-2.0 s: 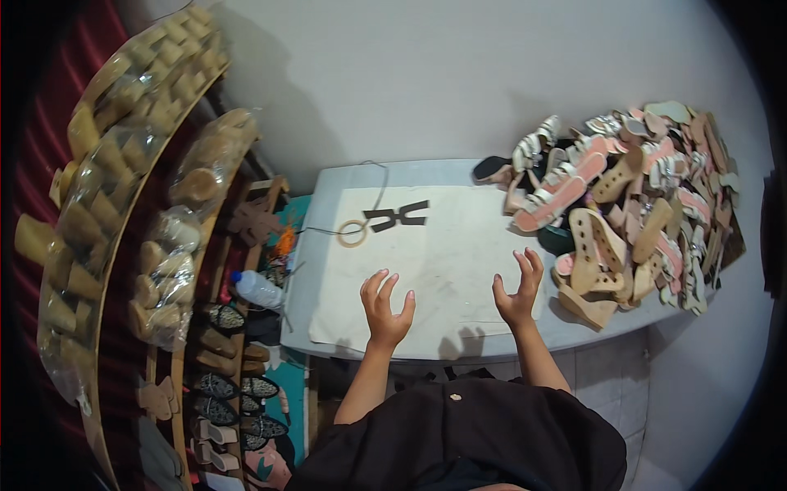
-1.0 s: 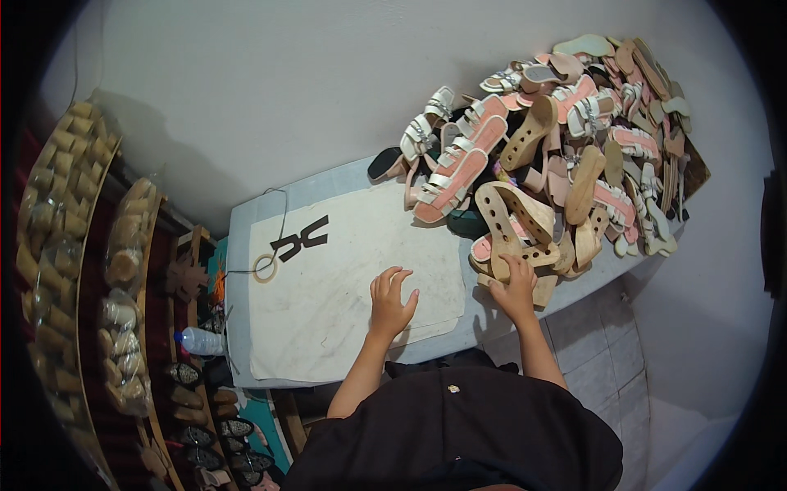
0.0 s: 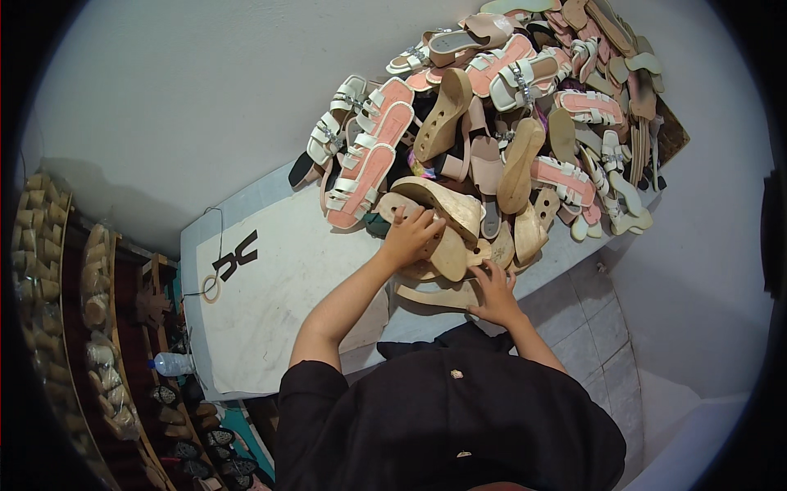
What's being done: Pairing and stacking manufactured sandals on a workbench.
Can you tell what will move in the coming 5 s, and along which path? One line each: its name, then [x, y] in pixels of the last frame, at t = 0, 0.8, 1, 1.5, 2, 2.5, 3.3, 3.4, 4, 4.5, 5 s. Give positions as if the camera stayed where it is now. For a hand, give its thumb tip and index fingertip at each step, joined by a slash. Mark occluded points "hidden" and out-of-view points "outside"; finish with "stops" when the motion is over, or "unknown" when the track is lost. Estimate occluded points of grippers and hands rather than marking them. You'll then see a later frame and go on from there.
wooden wedge sole with holes: [430, 239] [453, 263] [450, 265] [449, 265] [459, 263] stops
white sandal with pink underside: [359, 184] [359, 184] [359, 184] [364, 180] [329, 268] [320, 300] [320, 299] [320, 299] [301, 307] stops
nested pair of white sandals: [381, 123] [381, 123] [381, 123] [381, 123] [381, 123] [384, 140] [397, 151] [399, 165] [368, 243] [333, 272] [338, 267]
left hand: [432, 246]/[443, 222] [421, 245]/[414, 232] [379, 221]/[360, 204] [358, 214]/[341, 202] [313, 296]/[315, 281] [333, 323]/[307, 294] [334, 320]/[318, 297] [332, 318]/[319, 298] [334, 294]/[317, 269] [318, 266]/[316, 253] [320, 284]/[324, 268]
right hand: [472, 309]/[474, 269] [483, 260]/[496, 234] [475, 271]/[478, 250] [479, 269]/[487, 243] [409, 283]/[406, 264] [367, 187]/[353, 164] [372, 191]/[382, 176] [382, 194]/[394, 186] [382, 272]/[395, 257] [369, 302]/[372, 278] [367, 290]/[371, 256]

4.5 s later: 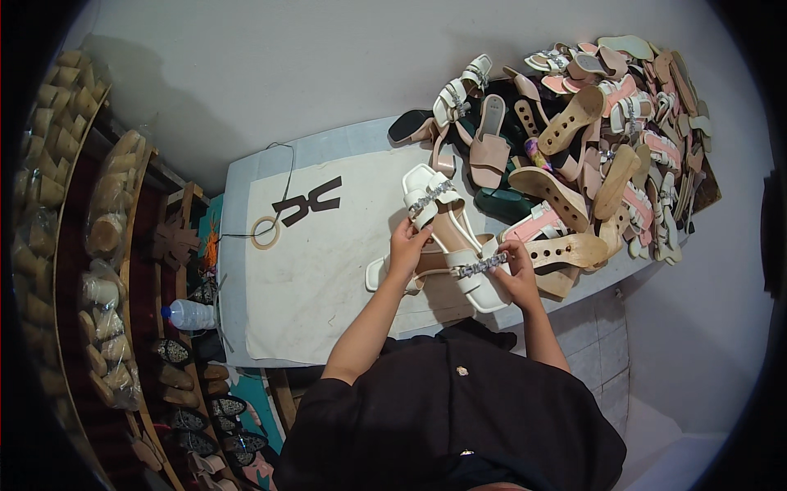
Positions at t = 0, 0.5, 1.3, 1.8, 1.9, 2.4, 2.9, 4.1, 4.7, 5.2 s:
nested pair of white sandals: [454, 237] [455, 233] [413, 223] [414, 226] [411, 226] [359, 232] [328, 234] [288, 245] [245, 191] [243, 185]
left hand: [431, 228]/[424, 215] [431, 247]/[430, 232] [407, 306]/[393, 259] [416, 304]/[392, 257] [416, 292]/[388, 255] [365, 284]/[337, 272] [324, 249]/[298, 248] [254, 230]/[253, 214] [253, 213]/[247, 205] [249, 208]/[235, 205]
right hand: [491, 272]/[501, 249] [480, 262]/[491, 228] [441, 234]/[436, 197] [442, 257]/[449, 217] [441, 256]/[447, 216] [404, 262]/[406, 221] [350, 260]/[353, 246] [332, 260]/[325, 264] [260, 208]/[265, 202] [258, 215]/[266, 206]

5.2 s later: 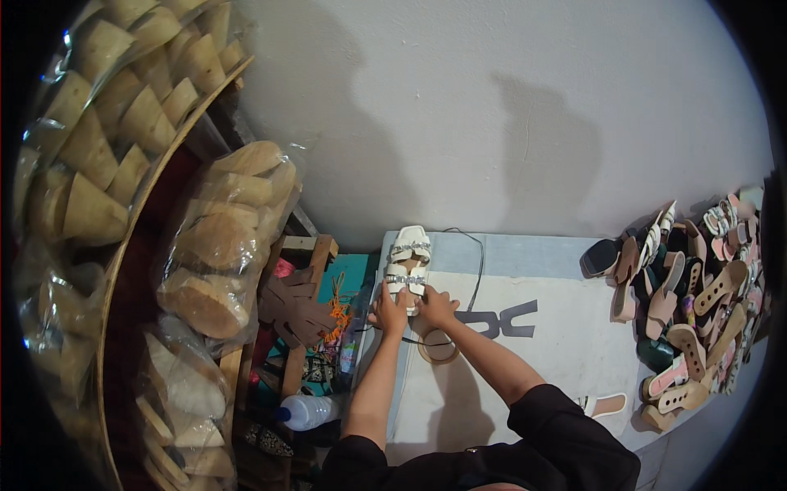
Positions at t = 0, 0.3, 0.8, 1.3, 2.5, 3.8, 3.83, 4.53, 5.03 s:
white sandal with pink underside: [596, 406] [596, 406] [596, 406] [596, 406] [591, 404] [586, 399] [586, 399] [619, 416] [587, 415]
white sandal with pink underside: [753, 275] [753, 275] [753, 275] [753, 275] [753, 275] [748, 274] [749, 275] [655, 393] [640, 392]
left hand: [404, 292]/[384, 281] [397, 291]/[379, 280] [399, 288]/[378, 281] [434, 358]/[436, 356] [582, 419]/[586, 390] [563, 404]/[544, 393] [563, 404]/[544, 393] [595, 411]/[592, 397] [573, 424]/[554, 400]
right hand: [415, 305]/[424, 294] [409, 299]/[420, 278] [413, 309]/[418, 275] [503, 364]/[510, 342] [661, 406]/[668, 392] [734, 280]/[740, 272] [737, 278]/[742, 272] [651, 394]/[648, 392] [642, 394]/[633, 391]

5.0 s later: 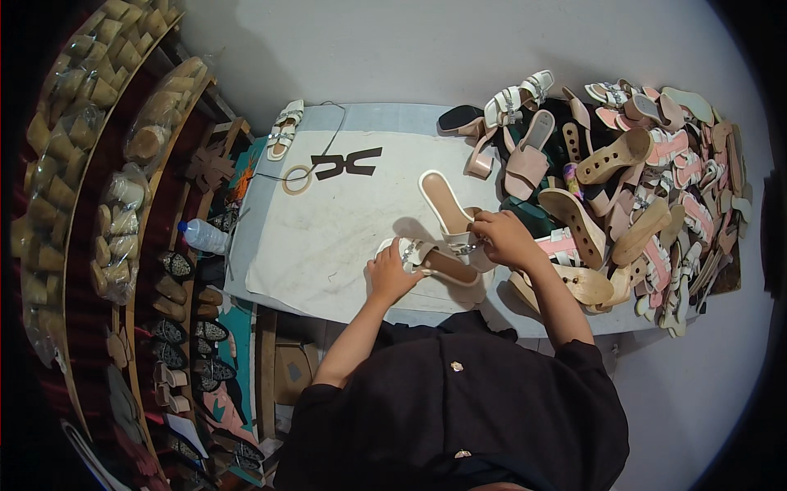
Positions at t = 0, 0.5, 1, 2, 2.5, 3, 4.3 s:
white sandal with pink underside: [427, 260] [403, 258] [402, 258] [387, 268] [391, 270] [396, 271] [283, 145]
white sandal with pink underside: [451, 216] [449, 284] [431, 274] [403, 255] [408, 255] [405, 259] [281, 128]
left hand: [422, 275]/[396, 241] [403, 271]/[396, 251] [394, 258]/[389, 243] [366, 252]/[363, 236] [365, 264]/[353, 251] [374, 266]/[359, 261] [282, 165]/[287, 162]
right hand: [490, 246]/[476, 238] [477, 290]/[465, 287] [449, 287]/[445, 272] [416, 264]/[409, 259] [446, 256]/[447, 228] [443, 270]/[447, 245] [294, 161]/[297, 163]

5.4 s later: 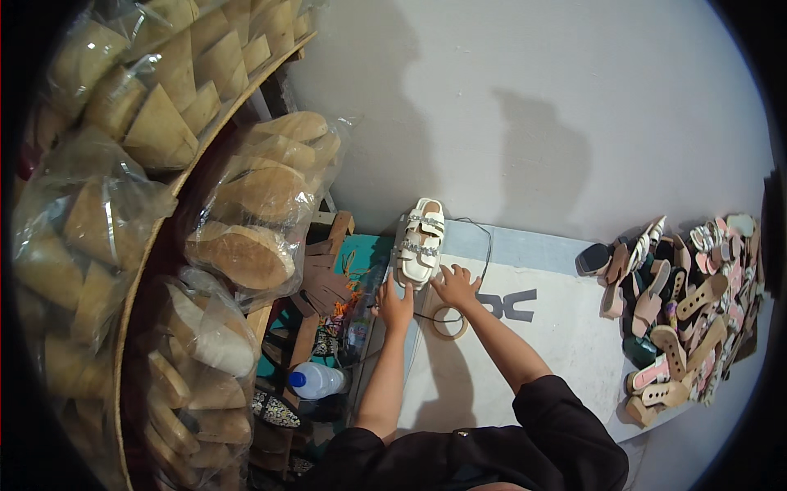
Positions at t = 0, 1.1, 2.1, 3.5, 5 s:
nested pair of white sandals: [644, 245] [644, 245] [643, 242] [667, 376] [449, 290]
left hand: [410, 288]/[391, 275] [560, 351]/[557, 335] [620, 265]/[615, 253] [639, 394]/[630, 386] [437, 325]/[438, 323]
right hand: [432, 283]/[444, 272] [624, 373]/[632, 366] [635, 366]/[639, 354] [698, 349]/[691, 343] [463, 338]/[458, 330]

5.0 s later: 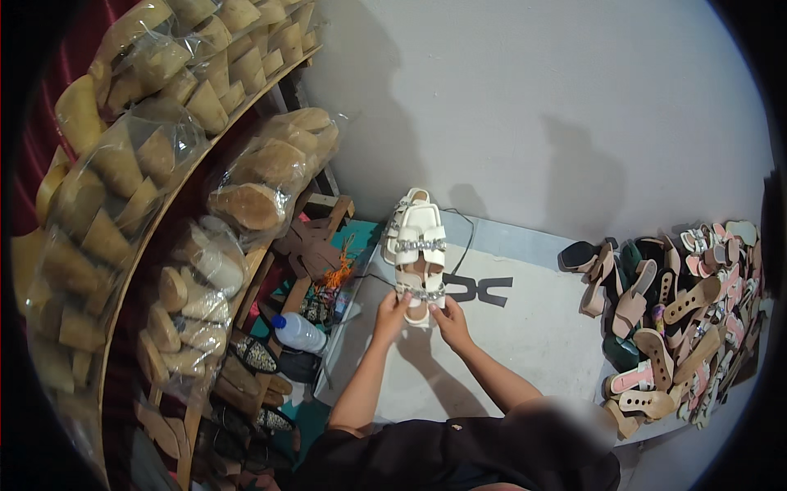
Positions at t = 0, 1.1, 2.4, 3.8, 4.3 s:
nested pair of white sandals: [421, 261] [412, 215] stops
left hand: [408, 292]/[411, 292] [437, 291]/[434, 270] [595, 387]/[602, 368] [681, 372]/[686, 342] [676, 366]/[690, 351]
right hand: [430, 306]/[428, 300] [463, 338]/[469, 327] [631, 402]/[634, 396] [691, 351]/[699, 342] [704, 358]/[704, 347]

